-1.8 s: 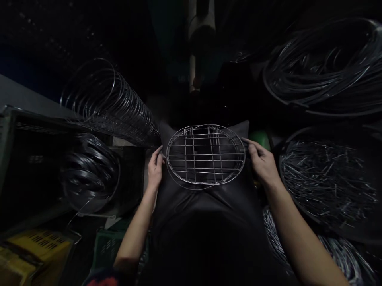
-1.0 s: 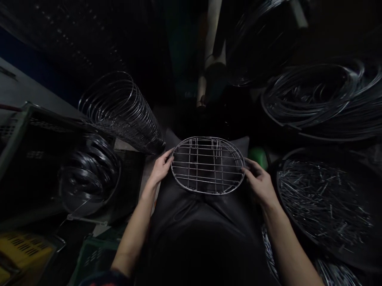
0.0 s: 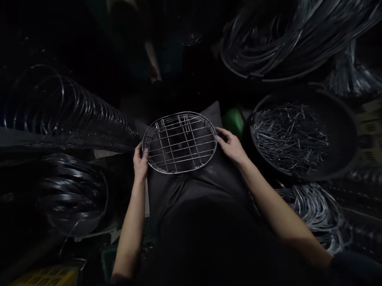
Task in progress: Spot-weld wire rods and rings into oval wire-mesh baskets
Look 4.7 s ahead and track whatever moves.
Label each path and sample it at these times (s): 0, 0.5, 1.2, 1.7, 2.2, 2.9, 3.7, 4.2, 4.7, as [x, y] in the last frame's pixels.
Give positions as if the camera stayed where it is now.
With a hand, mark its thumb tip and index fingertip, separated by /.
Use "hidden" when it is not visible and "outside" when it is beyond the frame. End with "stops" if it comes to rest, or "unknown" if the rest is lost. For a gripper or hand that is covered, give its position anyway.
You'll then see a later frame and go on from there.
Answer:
oval wire-mesh basket: [180, 143] [180, 140] [178, 136] [182, 126] [181, 128] [179, 131] [180, 130] [169, 111] [162, 99]
right hand: [214, 135]/[211, 127] [214, 129]/[213, 115] [240, 137]/[234, 135] [269, 129]/[266, 126] [275, 124]/[276, 119] [273, 117]/[270, 116] [177, 148]/[173, 139] [170, 126]/[162, 121] [164, 113]/[156, 109]

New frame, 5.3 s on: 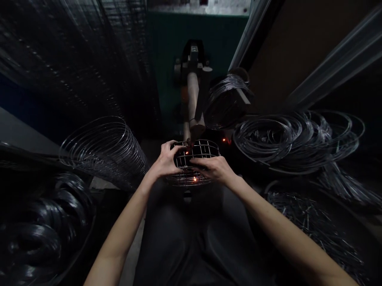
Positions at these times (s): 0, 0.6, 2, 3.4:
left hand: [186, 170]/[185, 147] [185, 160]/[184, 138] unknown
right hand: [194, 166]/[189, 160] [200, 154]/[198, 152] [229, 201]/[225, 199] [197, 168]/[189, 161]

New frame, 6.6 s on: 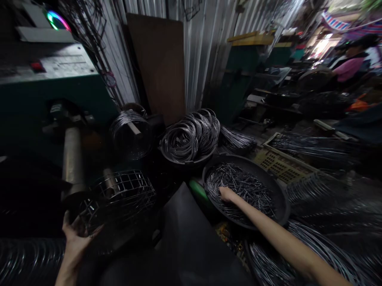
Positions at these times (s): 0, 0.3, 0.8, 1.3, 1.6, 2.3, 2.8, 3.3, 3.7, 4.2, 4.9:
oval wire-mesh basket: [116, 199] [114, 205] [116, 206] [125, 215] [125, 226] [125, 227] [121, 224] [118, 223] [117, 224] [112, 217] [113, 209]
short wire rod: hidden hidden hidden hidden [154, 221] [123, 232] [118, 227] [114, 219] [111, 214] hidden hidden
left hand: [102, 222]/[71, 208] [104, 225]/[67, 213] [106, 227]/[69, 213] [109, 240]/[70, 227] [123, 258]/[99, 235] [128, 246]/[111, 225] [124, 242]/[107, 219] [120, 237]/[104, 213] [117, 233]/[102, 208] [112, 221]/[98, 199] [104, 236]/[70, 216]
right hand: [216, 195]/[217, 192] [223, 199]/[218, 192] [222, 199]/[220, 199] [184, 214]/[184, 215] [158, 233]/[161, 227] [137, 238]/[124, 238] [130, 234]/[118, 235] [125, 226]/[115, 226] [119, 222]/[111, 220] [114, 204]/[121, 201] [160, 218]/[166, 222]

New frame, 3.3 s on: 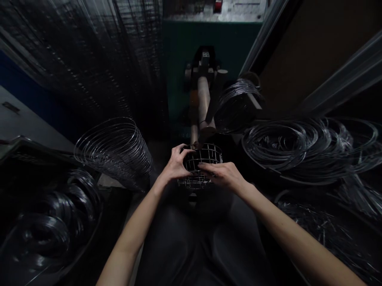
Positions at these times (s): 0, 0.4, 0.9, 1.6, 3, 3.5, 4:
oval wire-mesh basket: [200, 165] [199, 166] [196, 158] [194, 153] [193, 166] [192, 167] [191, 160]
left hand: [196, 174]/[194, 152] [195, 171]/[193, 147] [193, 161]/[191, 139] [184, 165]/[169, 138] [195, 176]/[194, 154] [196, 173]/[194, 151] [195, 163]/[192, 142]
right hand: [204, 171]/[197, 165] [203, 165]/[197, 159] [206, 151]/[208, 152] [235, 189]/[233, 196] [204, 174]/[198, 169] [203, 170]/[197, 164] [204, 158]/[199, 155]

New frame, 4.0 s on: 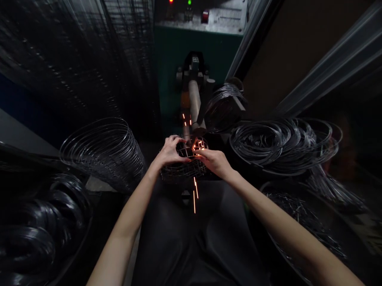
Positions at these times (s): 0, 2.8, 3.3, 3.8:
oval wire-mesh basket: [185, 159] [192, 166] [194, 173] [198, 167]
left hand: [189, 161]/[185, 142] [180, 179]/[178, 160] [188, 185]/[186, 168] [190, 178]/[189, 157]
right hand: [197, 157]/[192, 154] [270, 201]/[264, 199] [192, 183]/[190, 178] [200, 176]/[193, 173]

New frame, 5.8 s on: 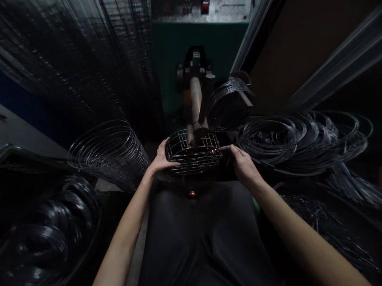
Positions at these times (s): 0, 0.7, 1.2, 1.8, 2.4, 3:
oval wire-mesh basket: [193, 152] [193, 160] [194, 166] [198, 163] stops
short wire rod: [224, 148] [201, 177] [189, 169] [195, 162] stops
right hand: [228, 145]/[217, 149] [203, 183]/[200, 172] [189, 173]/[189, 171] [200, 173]/[194, 166] [199, 169]/[192, 163] [201, 168]/[193, 163]

